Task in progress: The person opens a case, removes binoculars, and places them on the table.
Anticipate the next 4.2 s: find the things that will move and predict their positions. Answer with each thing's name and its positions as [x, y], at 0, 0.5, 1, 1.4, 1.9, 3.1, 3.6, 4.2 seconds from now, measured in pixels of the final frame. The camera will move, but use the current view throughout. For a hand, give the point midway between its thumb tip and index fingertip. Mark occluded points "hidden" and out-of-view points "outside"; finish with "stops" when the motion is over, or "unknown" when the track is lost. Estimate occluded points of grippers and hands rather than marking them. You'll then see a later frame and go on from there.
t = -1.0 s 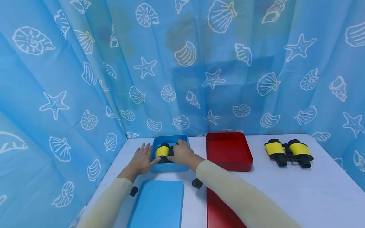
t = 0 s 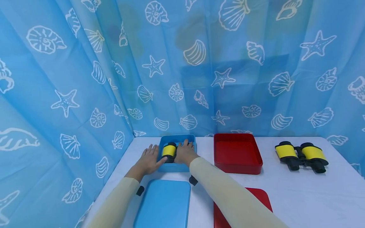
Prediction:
yellow and black binoculars: [175, 152] [175, 151] [175, 148] [181, 144] [198, 148] [237, 164] [259, 173] [286, 188]
right hand: [181, 149] [180, 148] [180, 145] [186, 143] [203, 146] [243, 164] [261, 172] [286, 188]

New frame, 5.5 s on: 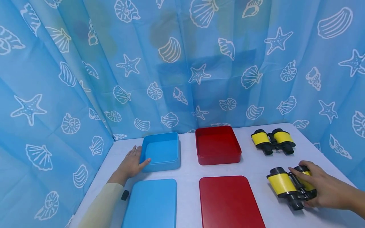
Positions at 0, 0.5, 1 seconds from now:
yellow and black binoculars: [294, 186] [298, 189] [300, 190]
right hand: [293, 184] [298, 187] [301, 188]

